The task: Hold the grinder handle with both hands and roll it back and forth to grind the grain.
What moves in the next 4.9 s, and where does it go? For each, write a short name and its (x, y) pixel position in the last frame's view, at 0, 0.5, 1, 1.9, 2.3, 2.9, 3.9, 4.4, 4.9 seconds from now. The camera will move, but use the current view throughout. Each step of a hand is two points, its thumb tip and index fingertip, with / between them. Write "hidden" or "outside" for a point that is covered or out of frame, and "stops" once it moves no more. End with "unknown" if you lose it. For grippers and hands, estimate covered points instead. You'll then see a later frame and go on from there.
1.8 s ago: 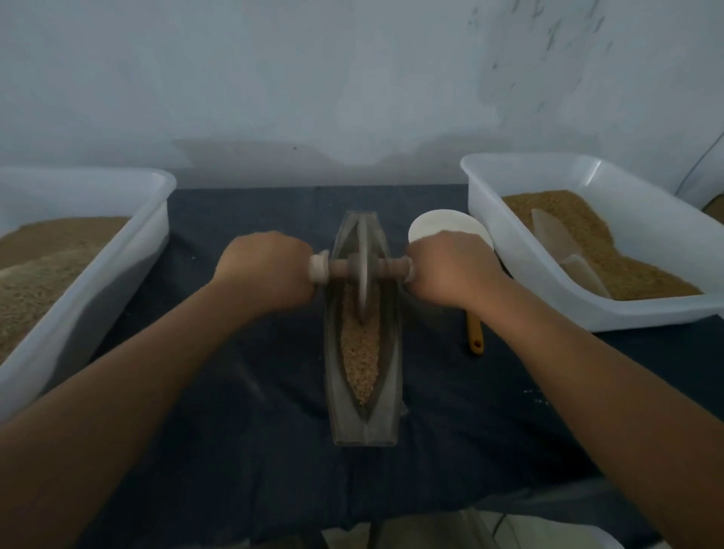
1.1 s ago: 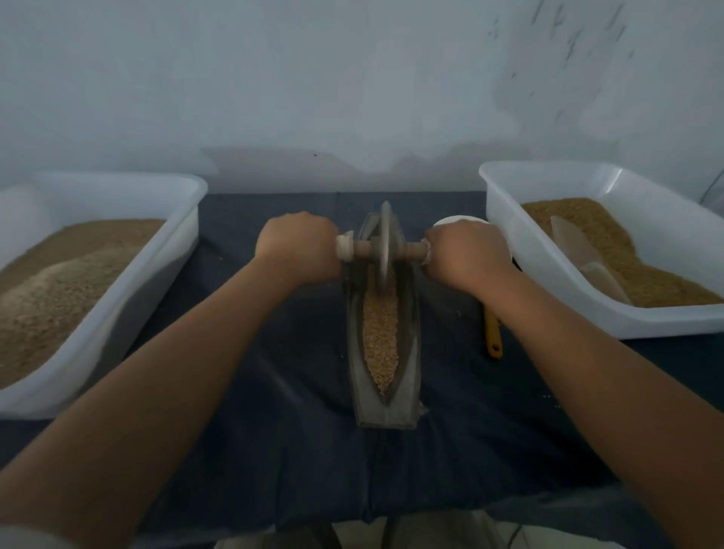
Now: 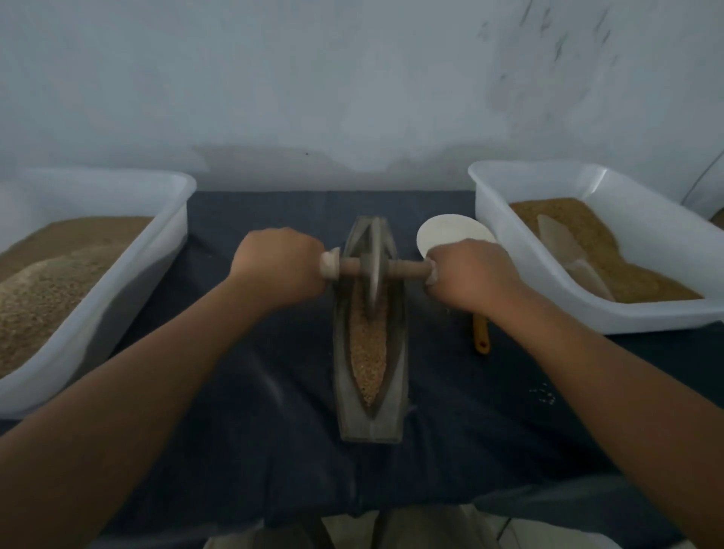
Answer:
metal grinding wheel with wooden handle: (374, 267) (379, 299) (367, 315) (374, 247) (372, 295) (363, 302) (367, 297) (367, 265) (368, 241)
left hand: (321, 268)/(299, 275) (313, 297)/(287, 301) (303, 318)/(276, 320) (324, 246)/(305, 249) (312, 293)/(285, 297) (304, 309)/(277, 313) (305, 306)/(283, 303) (316, 271)/(297, 275) (329, 246)/(308, 249)
right hand: (430, 275)/(442, 284) (433, 324)/(450, 326) (437, 330)/(457, 336) (425, 254)/(435, 266) (428, 309)/(448, 315) (424, 303)/(442, 310) (424, 304)/(442, 312) (422, 270)/(433, 279) (421, 248)/(429, 255)

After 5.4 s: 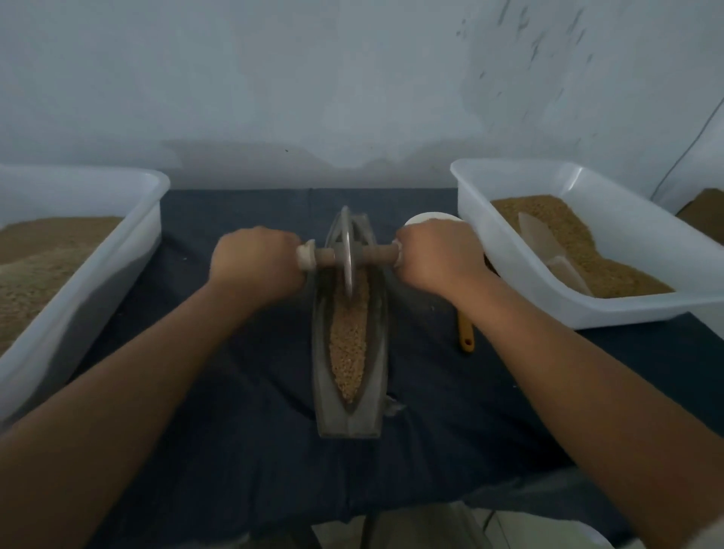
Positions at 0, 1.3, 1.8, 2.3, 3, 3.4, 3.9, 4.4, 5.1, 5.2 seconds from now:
metal grinding wheel with wooden handle: (347, 255) (354, 246) (355, 242) (359, 252) (354, 243) (354, 295) (357, 319) (353, 293) (363, 312) (357, 290)
left hand: (304, 255)/(281, 267) (307, 250)/(288, 256) (305, 250)/(289, 254) (301, 257)/(282, 264) (309, 243)/(292, 252) (290, 303)/(266, 310) (283, 327)/(262, 324) (291, 300)/(269, 304) (286, 307)/(269, 305) (291, 290)/(273, 293)
right hand: (401, 257)/(411, 263) (403, 244)/(414, 254) (396, 239)/(410, 251) (400, 254)/(413, 261) (398, 240)/(411, 250) (403, 297)/(420, 301) (408, 320)/(433, 321) (403, 286)/(422, 300) (410, 316)/(434, 324) (401, 294)/(420, 303)

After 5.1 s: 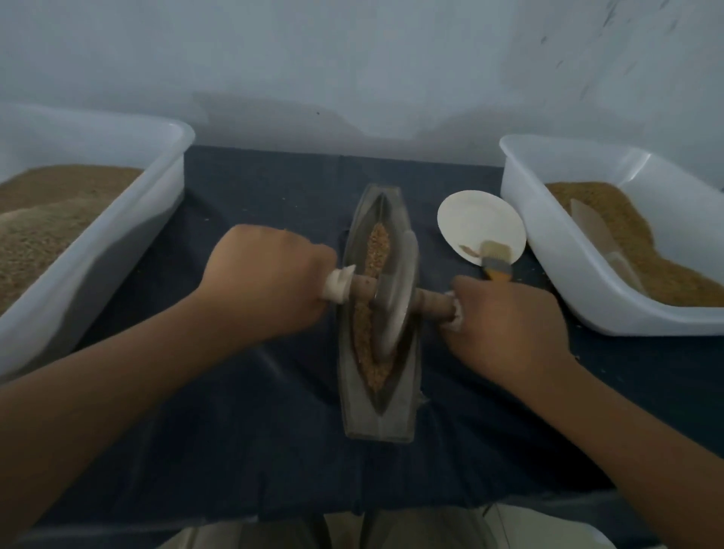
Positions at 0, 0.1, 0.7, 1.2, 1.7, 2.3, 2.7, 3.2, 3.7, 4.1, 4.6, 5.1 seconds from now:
metal grinding wheel with wooden handle: (394, 294) (387, 269) (380, 270) (377, 293) (386, 257) (382, 246) (387, 228) (378, 281) (376, 298) (383, 228) (388, 220) (383, 243)
left hand: (310, 281)/(293, 278) (316, 263)/(298, 264) (314, 268)/(290, 273) (311, 285)/(282, 291) (318, 254)/(299, 256) (323, 242)/(300, 253) (321, 224)/(308, 227) (312, 273)/(290, 285) (308, 288)/(283, 296) (328, 222)/(308, 231) (335, 210)/(316, 218) (323, 236)/(302, 247)
right hand: (444, 304)/(471, 315) (435, 279)/(456, 290) (435, 274)/(453, 282) (449, 312)/(475, 319) (445, 281)/(462, 287) (446, 251)/(458, 263) (443, 237)/(458, 250) (449, 289)/(472, 300) (456, 316)/(481, 322) (451, 238)/(458, 247) (448, 226)/(458, 243) (446, 252)/(460, 263)

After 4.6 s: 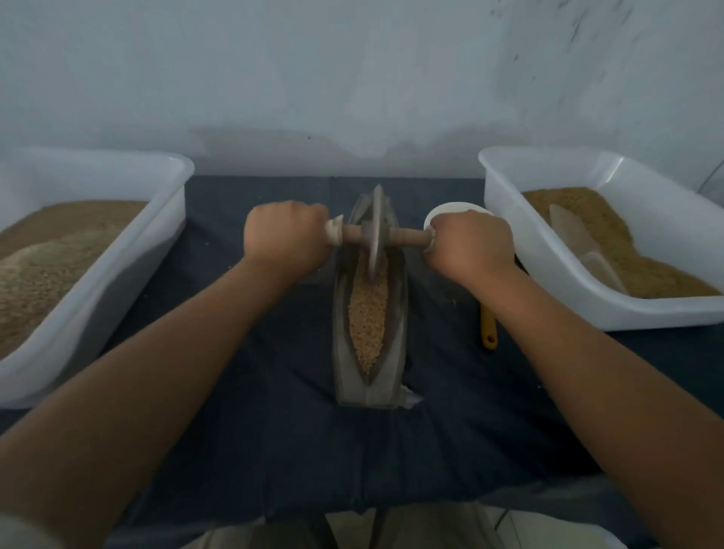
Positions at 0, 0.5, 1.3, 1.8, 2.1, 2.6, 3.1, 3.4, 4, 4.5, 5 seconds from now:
metal grinding wheel with wooden handle: (376, 234) (371, 257) (378, 259) (375, 239) (374, 302) (379, 291) (383, 260) (372, 270) (373, 279) (379, 294) (386, 293)
left hand: (326, 228)/(308, 237) (316, 252)/(296, 264) (322, 252)/(300, 261) (330, 239)/(308, 249) (308, 293)/(285, 302) (306, 294)/(289, 294) (323, 259)/(304, 264) (320, 270)/(294, 282) (314, 290)/(292, 296) (309, 298)/(289, 297) (311, 295)/(292, 296)
right hand: (433, 237)/(443, 252) (432, 261)/(445, 271) (435, 268)/(447, 278) (433, 242)/(445, 253) (442, 312)/(464, 321) (442, 315)/(459, 321) (433, 271)/(447, 282) (429, 274)/(449, 284) (427, 274)/(446, 287) (438, 307)/(460, 314) (437, 309)/(458, 318)

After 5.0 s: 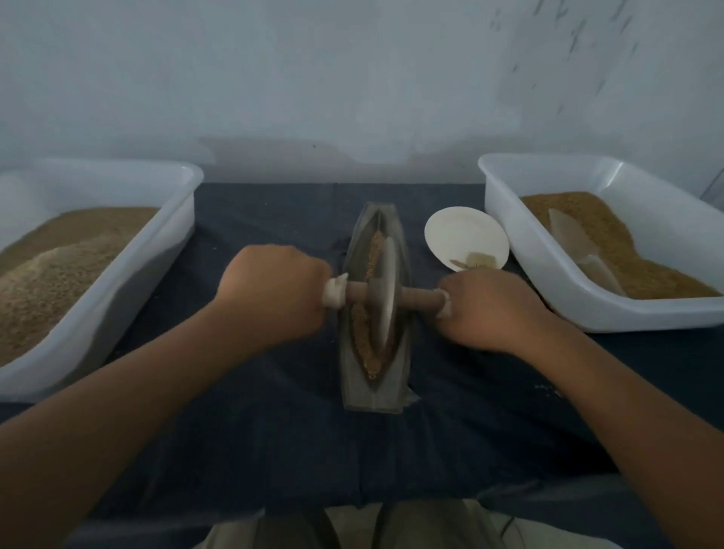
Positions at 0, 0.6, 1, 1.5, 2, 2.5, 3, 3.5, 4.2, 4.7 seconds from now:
metal grinding wheel with wooden handle: (386, 294) (382, 279) (374, 236) (375, 274) (368, 310) (374, 281) (374, 251) (380, 250) (379, 248) (374, 264)
left hand: (314, 296)/(295, 297) (318, 280)/(301, 280) (326, 243)/(312, 249) (321, 275)/(300, 277) (304, 317)/(281, 320) (319, 285)/(299, 287) (327, 257)/(311, 264) (334, 248)/(316, 260) (338, 242)/(314, 256) (334, 258)/(307, 271)
right hand: (436, 310)/(457, 319) (432, 287)/(449, 300) (427, 240)/(438, 248) (425, 280)/(445, 293) (438, 318)/(459, 316) (432, 287)/(450, 298) (429, 249)/(440, 261) (428, 246)/(439, 262) (432, 246)/(442, 259) (430, 259)/(443, 274)

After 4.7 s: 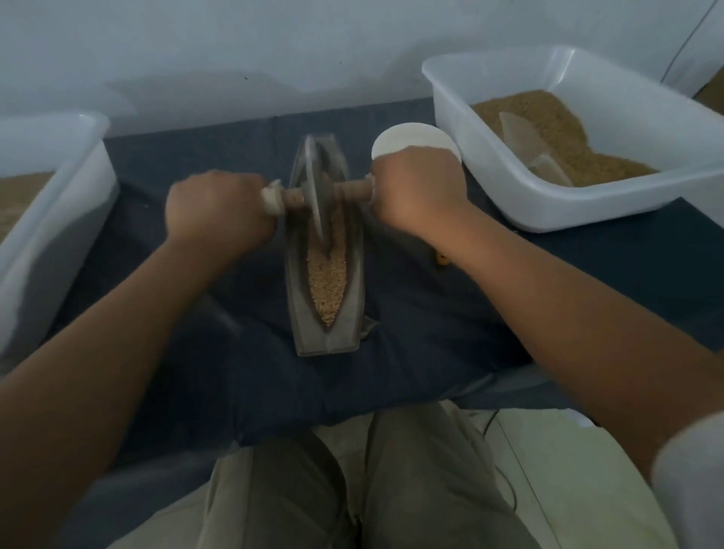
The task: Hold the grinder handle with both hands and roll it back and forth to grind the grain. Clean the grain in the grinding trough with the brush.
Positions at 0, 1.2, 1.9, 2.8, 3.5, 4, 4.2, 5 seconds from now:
metal grinding wheel with wooden handle: (317, 195) (322, 218) (326, 197) (280, 199) (225, 168) (203, 164) (193, 163) (201, 162)
orange-handled brush: (442, 259) (442, 259) (442, 259) (442, 259) (411, 137) (338, 164) (329, 155) (340, 149)
left hand: (273, 195)/(247, 213) (261, 231)/(237, 247) (266, 206)/(248, 216) (234, 233)/(232, 255) (221, 237)/(222, 233) (204, 232)/(207, 230) (196, 227)/(202, 238) (202, 230)/(206, 225)
right hand: (374, 181)/(389, 194) (377, 205)/(398, 218) (380, 188)/(392, 202) (439, 120)/(435, 138) (408, 112)/(403, 153) (335, 144)/(345, 168) (324, 139)/(336, 161) (329, 133)/(346, 158)

